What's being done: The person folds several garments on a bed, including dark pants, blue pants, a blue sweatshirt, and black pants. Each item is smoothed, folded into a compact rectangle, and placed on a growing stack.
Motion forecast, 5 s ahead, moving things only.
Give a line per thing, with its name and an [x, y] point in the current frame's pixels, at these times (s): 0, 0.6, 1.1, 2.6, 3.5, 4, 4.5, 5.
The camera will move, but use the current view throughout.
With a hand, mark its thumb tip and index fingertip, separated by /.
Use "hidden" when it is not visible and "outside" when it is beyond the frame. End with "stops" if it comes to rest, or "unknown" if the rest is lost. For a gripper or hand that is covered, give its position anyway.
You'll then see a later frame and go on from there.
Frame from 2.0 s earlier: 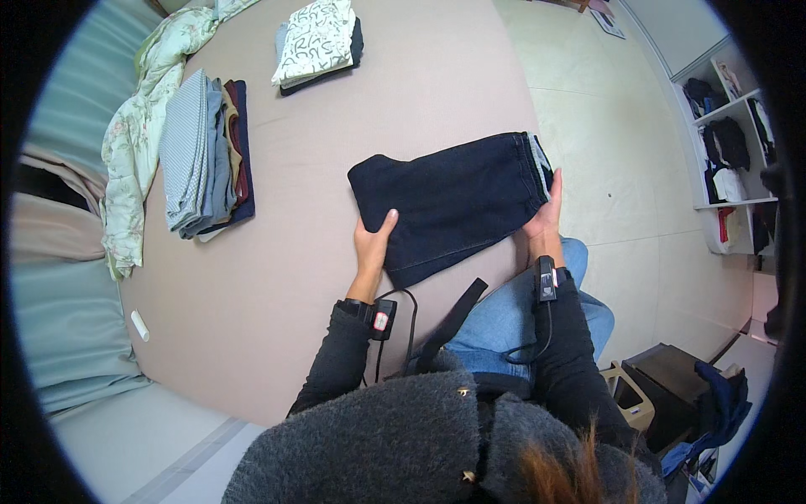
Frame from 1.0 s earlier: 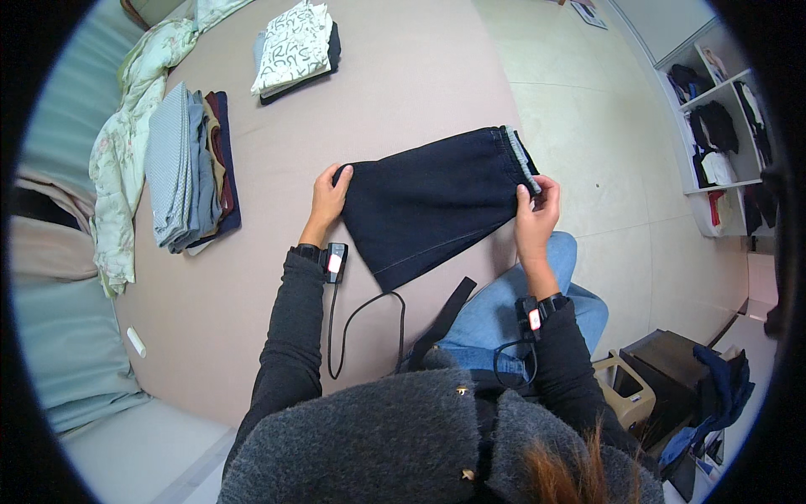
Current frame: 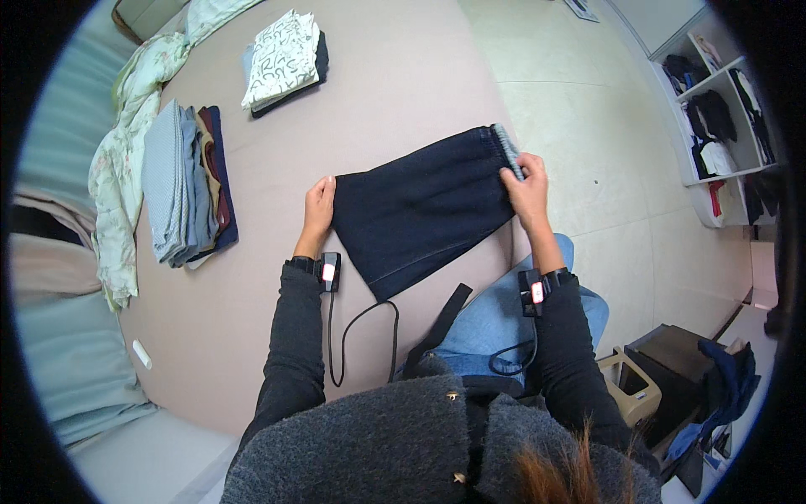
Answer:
dark navy pants: [421, 205] [429, 209] [429, 212] [415, 192] [414, 197] [416, 197] [415, 199] [414, 189]
left hand: [335, 178]/[342, 188] [407, 237]/[391, 191] unknown
right hand: [503, 171]/[512, 164] [404, 223]/[396, 196] [456, 190]/[453, 156] [528, 198]/[518, 192] [492, 163]/[498, 140] [407, 193]/[404, 159] [467, 181]/[466, 152] [527, 204]/[529, 197]

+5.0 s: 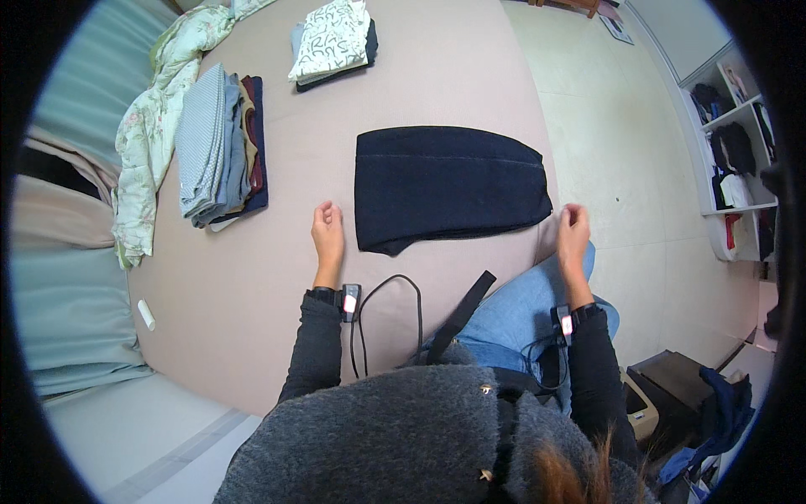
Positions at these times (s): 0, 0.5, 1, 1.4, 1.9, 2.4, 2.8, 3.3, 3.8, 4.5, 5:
dark navy pants: [450, 184] [439, 181] [134, 78] [192, 135] [202, 140] stops
blue pants: [676, 462] [676, 462] [676, 462] [676, 462] [676, 462] [676, 462] [678, 463] [692, 488] [742, 400] [651, 320] [692, 254]
left hand: [341, 202]/[336, 198] [378, 191]/[383, 183] [133, 127]/[135, 118] [209, 174]/[208, 172] [364, 161]/[371, 153] [506, 212]/[506, 208] [477, 190]/[474, 188] [496, 193]/[494, 192] [611, 362]/[650, 315] [614, 251]/[631, 219] [599, 141]/[597, 140]
right hand: [554, 212]/[556, 206] [514, 190]/[491, 180] [297, 6]/[303, 4] [448, 166]/[438, 164] [560, 169]/[548, 162] [676, 422]/[680, 426] [660, 439]/[665, 452] [681, 498]/[682, 496] unknown

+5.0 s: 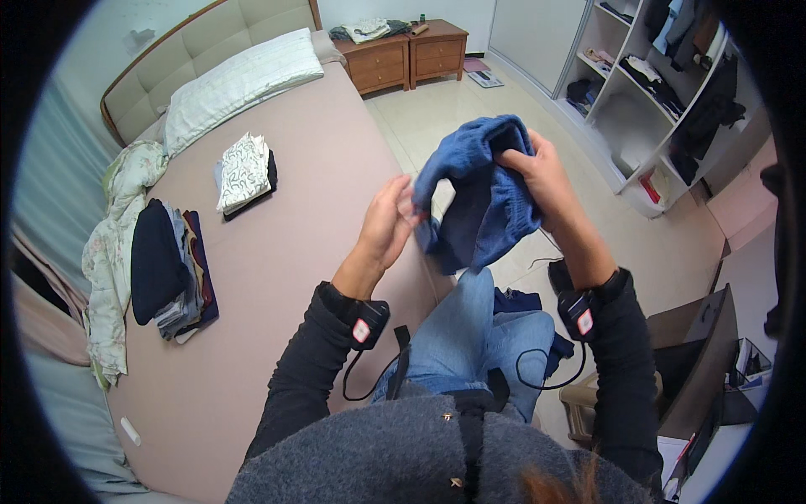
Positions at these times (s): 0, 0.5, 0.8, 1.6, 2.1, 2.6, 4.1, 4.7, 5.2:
blue pants: [479, 195] [484, 220] [484, 242] [503, 79] [497, 138] [507, 137] [470, 94] [317, 295] [321, 305]
left hand: [408, 173]/[422, 175] [470, 183]/[475, 181] [456, 273]/[453, 247] [446, 9]/[451, 11] [473, 79]/[476, 75] [505, 79]/[497, 58] outside [176, 345]/[180, 346] [225, 364]/[221, 353]
right hand: [496, 156]/[494, 145] [502, 151]/[490, 183] [499, 162]/[497, 207] [595, 35]/[589, 13] [581, 90]/[571, 76] [548, 56]/[555, 55] [497, 168]/[495, 158] [430, 211]/[424, 205] [433, 237]/[441, 228]

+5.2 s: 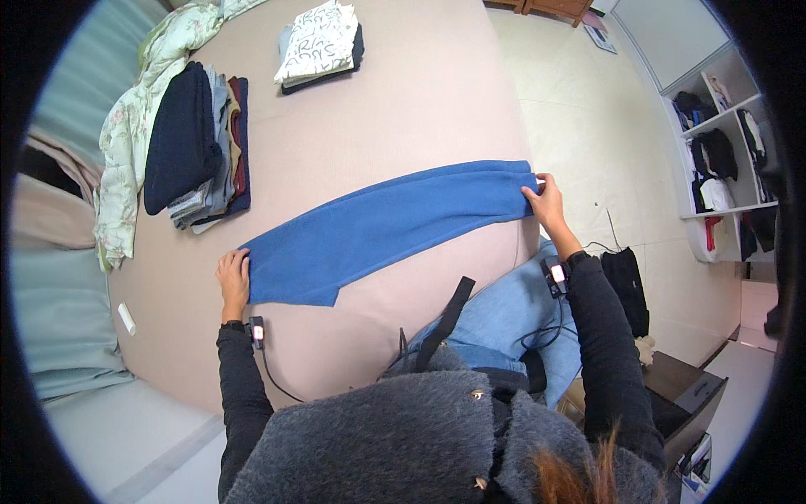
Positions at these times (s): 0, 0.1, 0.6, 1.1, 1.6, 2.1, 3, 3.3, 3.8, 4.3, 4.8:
left hand: [247, 262]/[244, 248] [250, 257]/[246, 244] [264, 247]/[261, 238] [261, 234]/[258, 241] [383, 220]/[376, 196] [381, 229]/[367, 199] [232, 274]/[228, 273] [269, 272]/[264, 268] [260, 283]/[245, 290] [400, 232]/[383, 198] [277, 251]/[267, 228]
right hand: [523, 187]/[533, 180] [526, 191]/[536, 181] [529, 196]/[533, 183] [543, 159]/[544, 160] [396, 214]/[388, 189] [528, 167]/[548, 151] [550, 173]/[563, 175] [494, 188]/[498, 164] [420, 217]/[404, 194] unknown

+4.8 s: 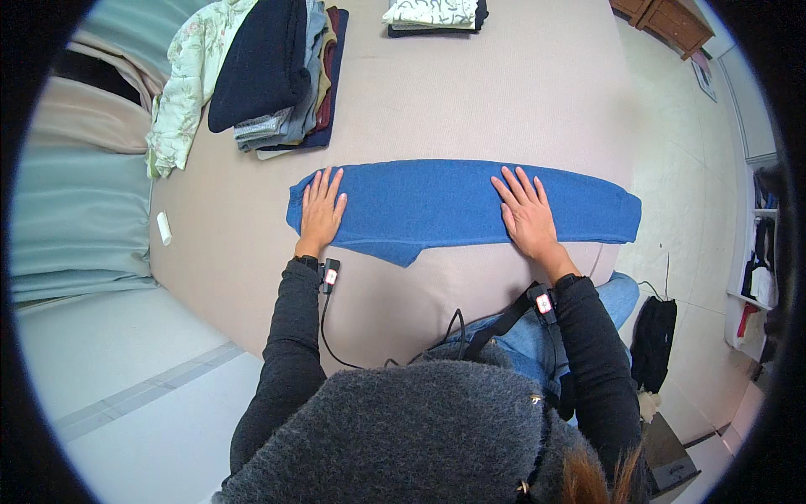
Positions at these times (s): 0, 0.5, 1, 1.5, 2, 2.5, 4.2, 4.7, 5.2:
blue pants: [460, 204] [459, 203] [461, 204] [466, 205] [455, 201] [440, 201] [418, 188] [507, 198] [504, 202]
left hand: [345, 196]/[340, 169] [386, 205]/[373, 168] [371, 193]/[364, 165] [286, 205]/[268, 212] [265, 199]/[268, 190] [244, 193]/[252, 184] [340, 177]/[337, 168] [429, 188]/[419, 178] [490, 190]/[494, 161]
right hand: [504, 206]/[494, 178] [502, 206]/[496, 175] [509, 203]/[510, 173] [629, 218]/[632, 224] [629, 213]/[633, 208] [622, 209]/[626, 199] [494, 188]/[502, 190] [596, 203]/[600, 200] [493, 191]/[494, 159]

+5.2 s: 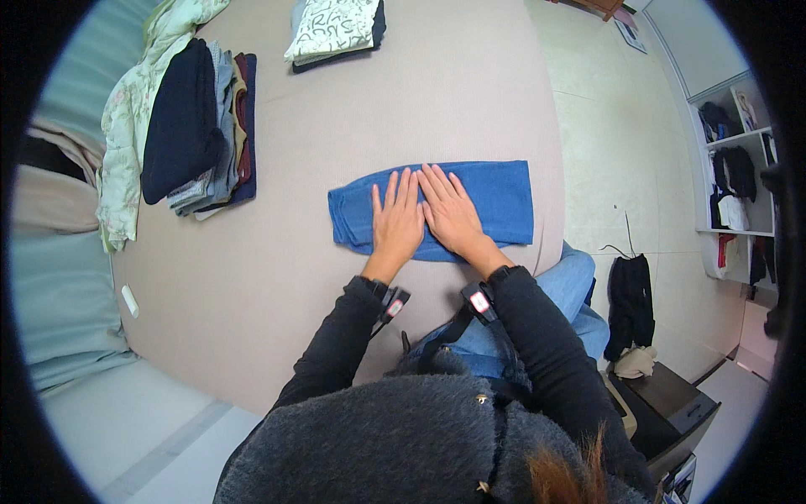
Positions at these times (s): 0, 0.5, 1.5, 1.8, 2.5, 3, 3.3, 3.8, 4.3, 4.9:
blue pants: [435, 210] [437, 210] [453, 134] [440, 185] [440, 186] [440, 185] [438, 185] stops
left hand: [419, 203]/[416, 173] [419, 209]/[413, 174] [326, 157]/[325, 146] [366, 230]/[378, 217] [424, 190]/[421, 168] [467, 186]/[469, 153] [471, 182]/[470, 142] [471, 196]/[468, 160] [373, 231]/[373, 214] [343, 208]/[326, 200]
right hand: [422, 203]/[416, 171] [534, 184]/[548, 160] [572, 166]/[563, 153] [528, 228]/[515, 214] [468, 179]/[466, 151] [486, 175]/[486, 149] [479, 171]/[482, 142] [484, 166]/[487, 139] stops

